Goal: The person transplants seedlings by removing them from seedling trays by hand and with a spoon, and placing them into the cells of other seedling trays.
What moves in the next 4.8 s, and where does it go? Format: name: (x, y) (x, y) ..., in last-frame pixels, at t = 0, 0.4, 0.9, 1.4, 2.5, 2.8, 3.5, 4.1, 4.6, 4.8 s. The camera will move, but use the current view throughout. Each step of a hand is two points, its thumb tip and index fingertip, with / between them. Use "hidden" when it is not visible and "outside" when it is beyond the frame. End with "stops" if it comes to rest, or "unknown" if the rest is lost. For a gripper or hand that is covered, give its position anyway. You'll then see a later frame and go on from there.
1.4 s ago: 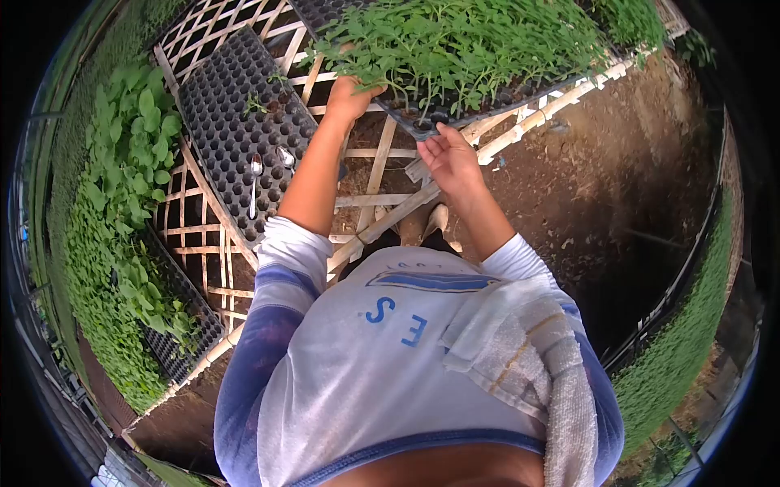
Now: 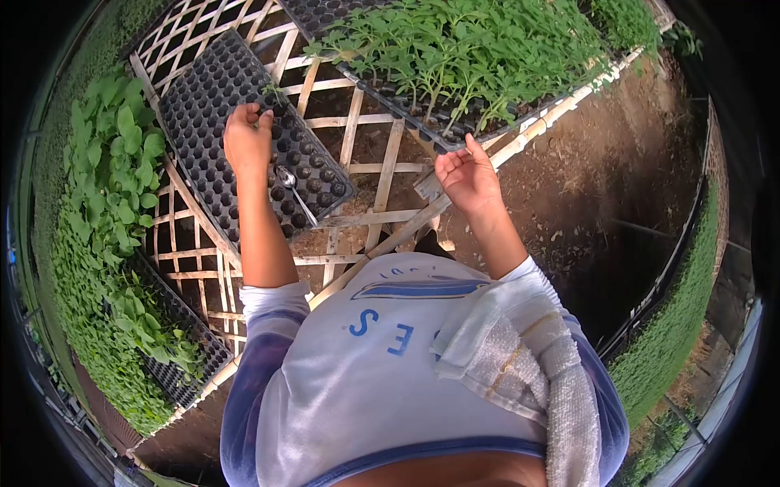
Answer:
black tray full of leafy seedlings: (469, 63) (464, 66) (452, 73) (445, 74) (465, 76) (460, 76) (469, 69) (461, 70) stops
small leafy seedling: (252, 113) (245, 144) stops
left hand: (268, 114)/(257, 110) (427, 141)/(430, 133) (450, 118)/(449, 104) (452, 115)/(452, 111) (446, 102)/(440, 89) (445, 98)/(437, 87) (449, 102)/(456, 100) (453, 93)/(460, 81) (458, 90)/(455, 88) (456, 85)/(454, 84)
right hand: (470, 135)/(464, 152) (469, 141)/(469, 151) (465, 149)/(465, 151) (475, 144)/(464, 138) (476, 145)/(461, 121) (474, 144)/(461, 122) (484, 137)/(463, 114) (477, 143)/(463, 120) (470, 148)/(466, 130) (470, 147)/(466, 129)

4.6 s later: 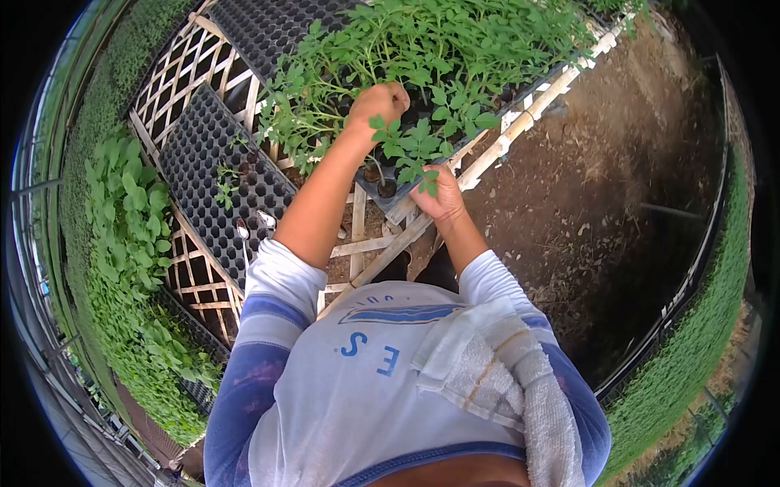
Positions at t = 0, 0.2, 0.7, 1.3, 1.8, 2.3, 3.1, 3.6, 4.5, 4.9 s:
metal spoon: (244, 242) (244, 242) (244, 242) (244, 242) (224, 242) hidden hidden hidden hidden hidden
thin seedling with soil plug: hidden hidden hidden hidden hidden hidden hidden (402, 126) (392, 128) (251, 188)
left hand: (402, 106)/(400, 104) (399, 102)/(398, 100) (398, 121)/(399, 118) (250, 254)/(245, 258) (217, 258)/(219, 260) (367, 137)/(361, 134) (390, 116)/(389, 115) (380, 122)/(381, 121) (395, 164)/(388, 154) (263, 233)/(255, 228)
right hand: (424, 168)/(420, 148) (423, 168)/(419, 148) (423, 170)/(420, 149) (433, 191)/(430, 169) (402, 154)/(407, 150) (438, 155)/(418, 132) (431, 130)/(423, 119) (415, 136)/(416, 123) (401, 136)/(392, 117) (265, 188)/(256, 171)

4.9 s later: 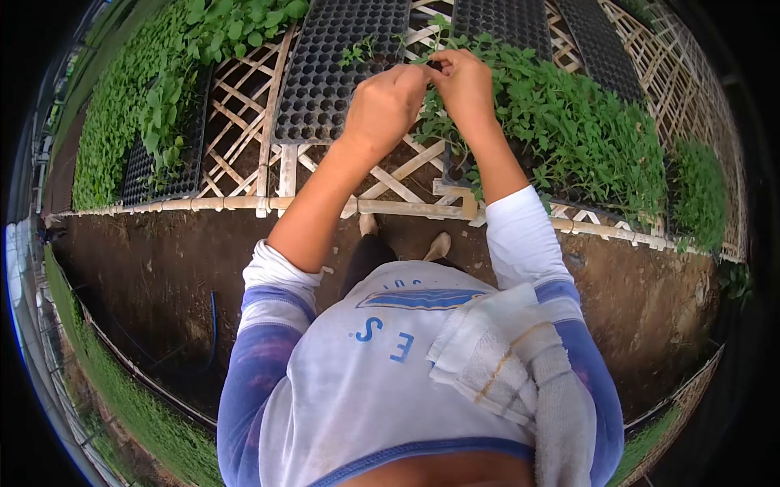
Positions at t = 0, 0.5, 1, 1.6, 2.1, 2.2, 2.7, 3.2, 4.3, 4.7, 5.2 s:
metal spoon: hidden hidden hidden (269, 95) (280, 98) (283, 98) (289, 93) (292, 94) (322, 97) stops
thin seedling with soil plug: (435, 58) (392, 38) (404, 46) (394, 43) (399, 50) (397, 51) (398, 54) stops
left hand: (420, 82)/(424, 73) (351, 55)/(352, 53) (310, 54)/(308, 53) (251, 95)/(255, 94) unknown
right hand: (428, 72)/(435, 58) (381, 54)/(386, 46) (388, 54)/(394, 53) (386, 56)/(390, 53) (389, 63)/(392, 62) (388, 65)/(392, 64) (386, 69)/(392, 66) (389, 68)/(394, 66) (499, 190)/(498, 187) (538, 207)/(548, 194) (536, 189)/(540, 171)

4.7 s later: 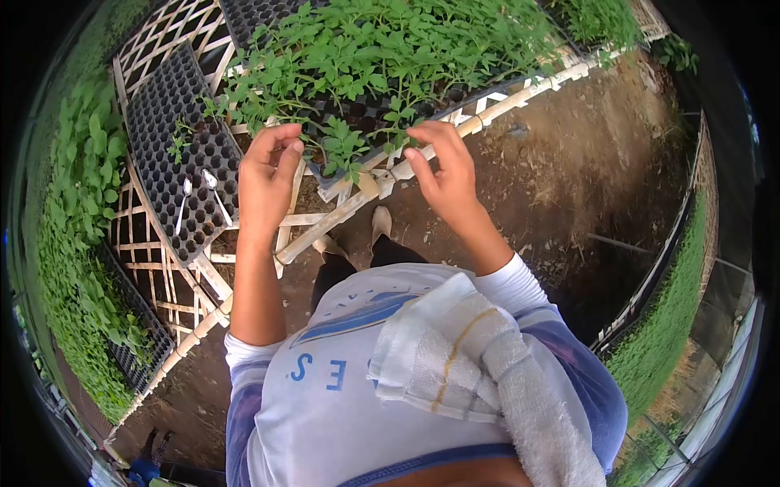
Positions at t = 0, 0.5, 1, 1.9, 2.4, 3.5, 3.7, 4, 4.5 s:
metal spoon: (217, 195) (217, 195) (217, 195) (215, 190) (186, 176) hidden hidden (332, 71) (242, 25)
left hand: (296, 148)/(298, 134) (384, 163)/(390, 140) (367, 153)/(365, 120) (220, 212)/(214, 220) (169, 168)/(171, 175) (348, 54)/(350, 58) (342, 54)/(343, 58) (322, 54)/(324, 56) (215, 17)/(219, 18)
right hand: (409, 154)/(410, 133) (403, 128)/(393, 109) (400, 144)/(386, 136) (345, 128)/(368, 98) (366, 106)/(372, 88) (401, 93)/(401, 78) (395, 86)/(393, 73) (384, 83)/(386, 69) (335, 93)/(350, 72)

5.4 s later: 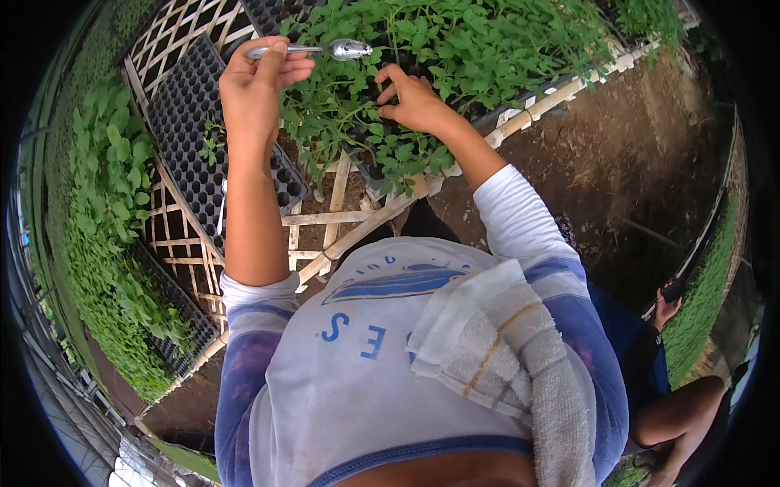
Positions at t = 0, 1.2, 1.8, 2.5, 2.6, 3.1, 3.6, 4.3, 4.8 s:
black tray full of leafy seedlings: (441, 71) (441, 71) (441, 71) (441, 71) (441, 71) (441, 71) (441, 71) (441, 71) (423, 65)
metal spoon: (314, 50) hidden hidden (361, 68) (358, 68) (249, 67) (242, 182) stops
left hand: (280, 44)/(284, 40) (398, 74)/(395, 67) (399, 81)/(402, 74) (362, 57)/(362, 58) (351, 55)/(353, 56) (210, 85)/(218, 80) (226, 208)/(223, 203) (343, 185)/(347, 174) (361, 171)/(359, 170)
right hand: (381, 114)/(381, 87) (387, 140)/(377, 125) (392, 143)/(375, 124) (393, 138)/(374, 121) (393, 138)/(374, 122) (383, 132)/(367, 115) (385, 94)/(380, 84) (456, 185)/(449, 174) (421, 171)/(423, 159)

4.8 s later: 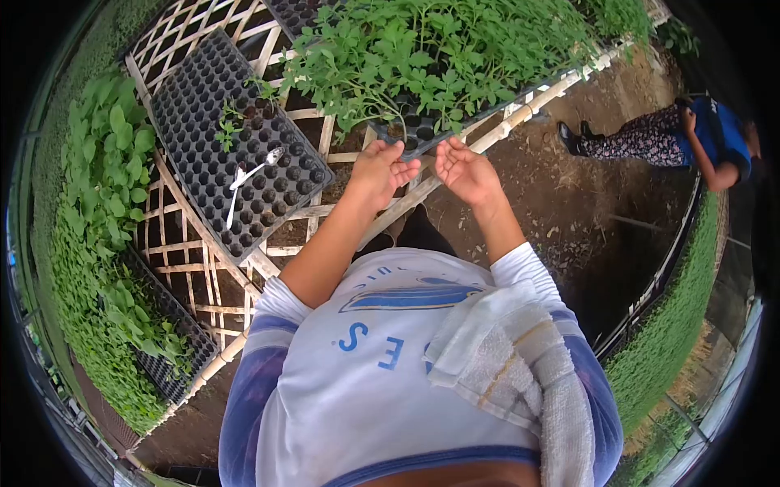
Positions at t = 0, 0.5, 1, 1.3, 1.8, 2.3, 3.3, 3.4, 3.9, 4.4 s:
tall leafy seedling with soil plug: hidden hidden hidden (423, 62) (422, 66) (423, 68) (422, 74) (422, 73) (422, 79) (415, 69)
left hand: (400, 145)/(396, 147) (410, 134)/(410, 140) (395, 73)/(396, 68) (414, 74)/(418, 67) (422, 75)/(419, 71) (424, 68)/(421, 68) (423, 80)/(426, 72) (423, 77)/(427, 70) (418, 95)/(419, 82) (401, 99)/(408, 86)
right hand: (452, 150)/(451, 140) (444, 102)/(430, 90) (477, 111)/(439, 92) (469, 109)/(437, 91) (466, 107)/(436, 90) (466, 107)/(435, 90) (461, 110)/(437, 94) (460, 111)/(437, 95) (454, 134)/(439, 128) (419, 80)/(411, 76)

